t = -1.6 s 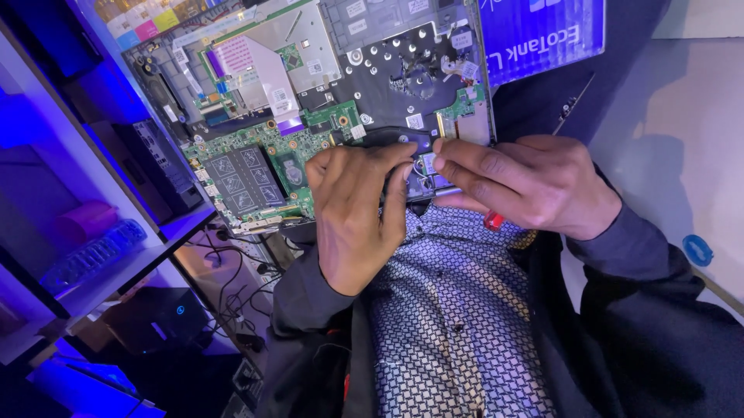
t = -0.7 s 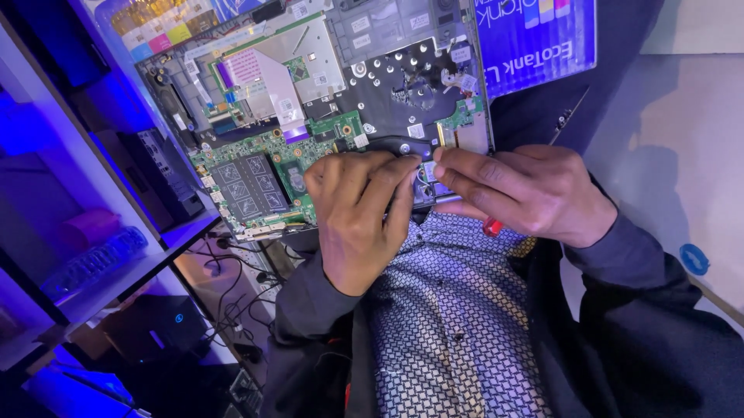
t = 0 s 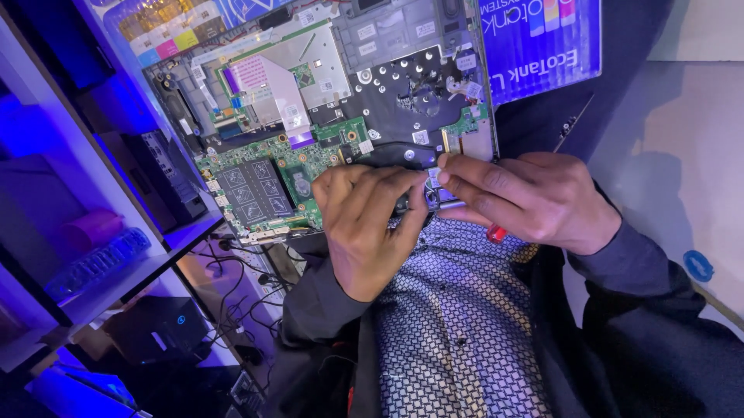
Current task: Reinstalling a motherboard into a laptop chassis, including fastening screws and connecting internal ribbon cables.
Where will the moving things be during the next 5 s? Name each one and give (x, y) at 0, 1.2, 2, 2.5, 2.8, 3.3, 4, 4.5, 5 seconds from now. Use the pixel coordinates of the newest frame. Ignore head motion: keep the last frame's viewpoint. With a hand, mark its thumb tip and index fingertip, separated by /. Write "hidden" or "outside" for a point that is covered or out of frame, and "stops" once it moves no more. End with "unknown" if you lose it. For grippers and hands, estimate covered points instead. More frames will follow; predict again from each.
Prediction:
long red-handled screwdriver: (553, 152) (554, 152) (561, 150) (561, 148) (561, 149) (642, 253) (645, 276) (627, 250) (551, 188)
left hand: (418, 186)/(418, 172) (423, 182)/(421, 171) (426, 179)/(424, 167) (423, 181)/(427, 161) (431, 180)/(428, 164) (422, 187)/(431, 172) (422, 183)/(421, 177) (423, 190)/(417, 174) (477, 173)/(454, 107)
right hand: (448, 196)/(451, 173) (471, 165)/(447, 164) (464, 174)/(448, 161) (462, 172)/(448, 159) (462, 179)/(448, 159) (692, 241)/(650, 244) (641, 276)/(543, 276) (698, 282)/(618, 231) (494, 167)/(523, 148)

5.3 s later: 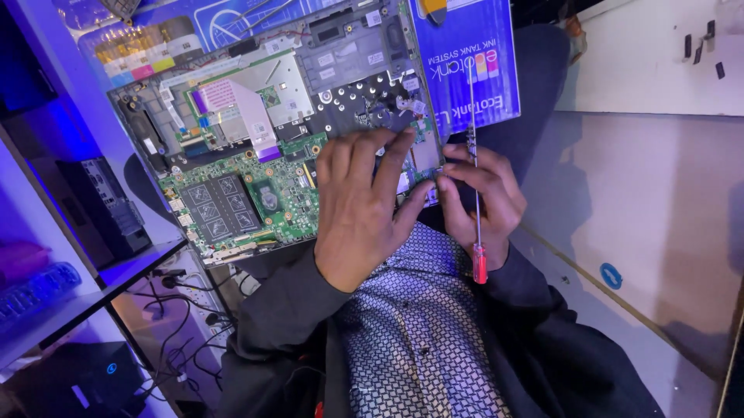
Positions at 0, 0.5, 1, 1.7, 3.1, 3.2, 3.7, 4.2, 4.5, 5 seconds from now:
long red-handled screwdriver: (477, 195) (477, 183) (512, 213) (498, 269) (496, 223) (526, 218) (535, 212) (567, 213) (562, 256) (529, 274)
left hand: (429, 182)/(408, 129) (431, 178)/(410, 127) (446, 216)/(450, 171) (460, 256)/(448, 204) (478, 229)/(482, 222) (467, 222)/(469, 214) (384, 207)/(354, 199) (326, 233)/(322, 218) (311, 242)/(319, 223) (326, 260)/(319, 244)
right hand: (437, 178)/(450, 168) (445, 166)/(457, 161) (527, 212)/(533, 196) (502, 266)/(518, 262) (498, 275)/(496, 263) (530, 287)/(522, 260) (636, 245)/(583, 237) (663, 287)/(652, 232) (696, 333)/(653, 281) (683, 344)/(619, 305)

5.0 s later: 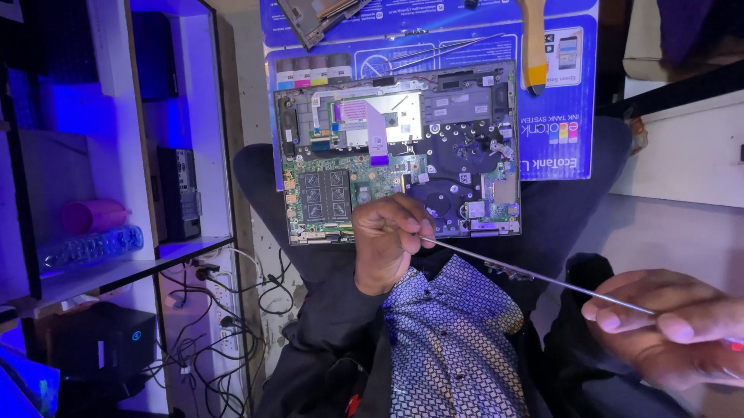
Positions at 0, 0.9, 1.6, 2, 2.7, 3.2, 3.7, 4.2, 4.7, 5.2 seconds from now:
long red-handled screwdriver: (593, 294) (599, 299) (730, 227) (742, 203) (677, 189) (632, 198) (637, 181) (618, 197) (626, 204) (614, 199)
left hand: (418, 243)/(411, 230) (437, 238)/(428, 229) (516, 251)/(516, 191) (516, 235)/(518, 189) (508, 225)/(518, 184) (498, 219)/(518, 188) (499, 220)/(524, 182) (499, 223)/(523, 189) (498, 220)/(522, 192) (491, 219)/(513, 192)
right hand: (734, 369)/(677, 328) outside/(673, 336) outside outside (725, 210)/outside (646, 205)/(711, 163) (647, 145)/outside (660, 183)/(632, 145) (686, 204)/(645, 169) (657, 202)/(632, 173)

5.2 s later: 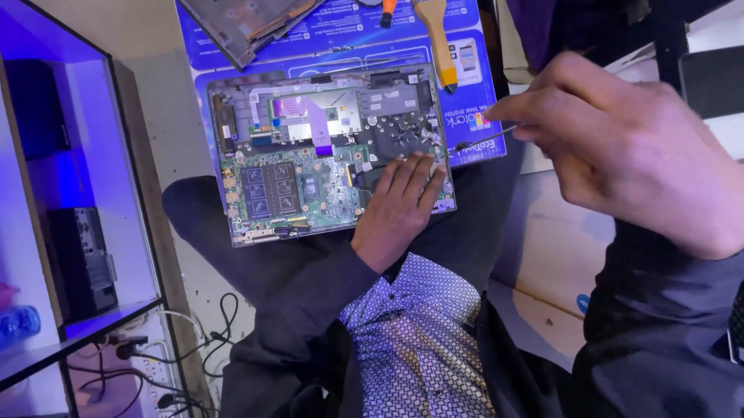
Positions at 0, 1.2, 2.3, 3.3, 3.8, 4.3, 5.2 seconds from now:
long red-handled screwdriver: (511, 128) (509, 144) (510, 128) (597, 146) (528, 202) (513, 215) (524, 225)
left hand: (426, 198)/(438, 168) (433, 214)/(439, 169) (433, 210)/(439, 165) (457, 223)/(434, 170) (422, 210)/(390, 196) (427, 215)/(408, 198) (441, 218)/(441, 198)
right hand: (540, 123)/(517, 102) (537, 127)/(500, 91) (523, 123)/(538, 111) (646, 137)/(698, 108) (608, 212)/(633, 200) (584, 232)/(612, 227) (597, 258)/(606, 252)

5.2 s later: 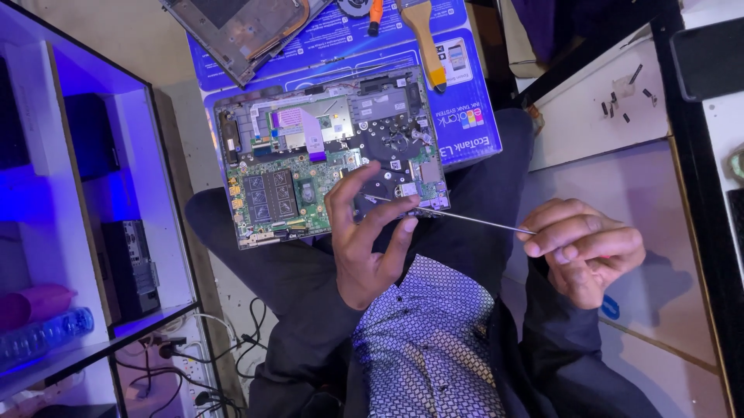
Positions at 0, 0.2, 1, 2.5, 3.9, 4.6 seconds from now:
long red-handled screwdriver: (500, 225) (507, 228) (537, 222) (542, 236) (534, 273) (587, 226)
left hand: (416, 220)/(416, 201) (427, 219)/(425, 207) (394, 233)/(392, 227) (401, 235)/(398, 225) (394, 242)/(397, 235) (425, 224)/(426, 196)
right hand: (570, 259)/(582, 252) (567, 266)/(565, 264) (589, 250)/(610, 248) (642, 235)/(632, 207) (643, 315)/(641, 285) (702, 259)/(661, 236)

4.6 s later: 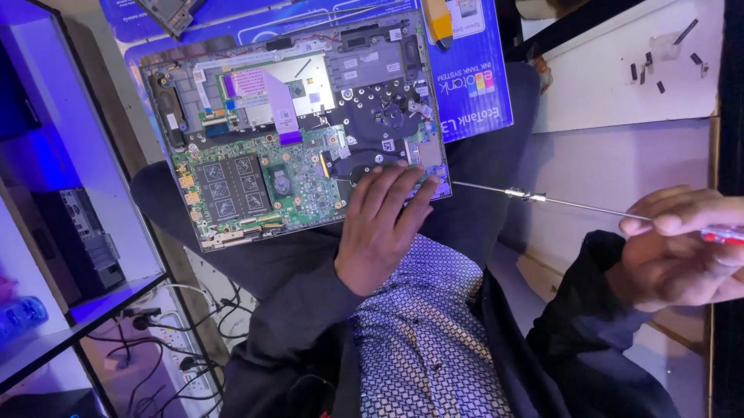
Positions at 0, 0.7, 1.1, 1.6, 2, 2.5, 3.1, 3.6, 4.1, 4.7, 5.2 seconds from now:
long red-handled screwdriver: (610, 211) (606, 196) (603, 201) (545, 215) (528, 215) (518, 221) (518, 220) (536, 203) (644, 202) (624, 177) (615, 218)
right hand: (740, 258)/(694, 228) (697, 215)/(695, 181) (668, 223)/(723, 174) (548, 234)/(578, 214) (571, 222)/(553, 195) (559, 207)/(574, 188) (571, 235)/(570, 228) (554, 202)/(609, 175) outside (726, 215)/(714, 175) outside/(673, 244)

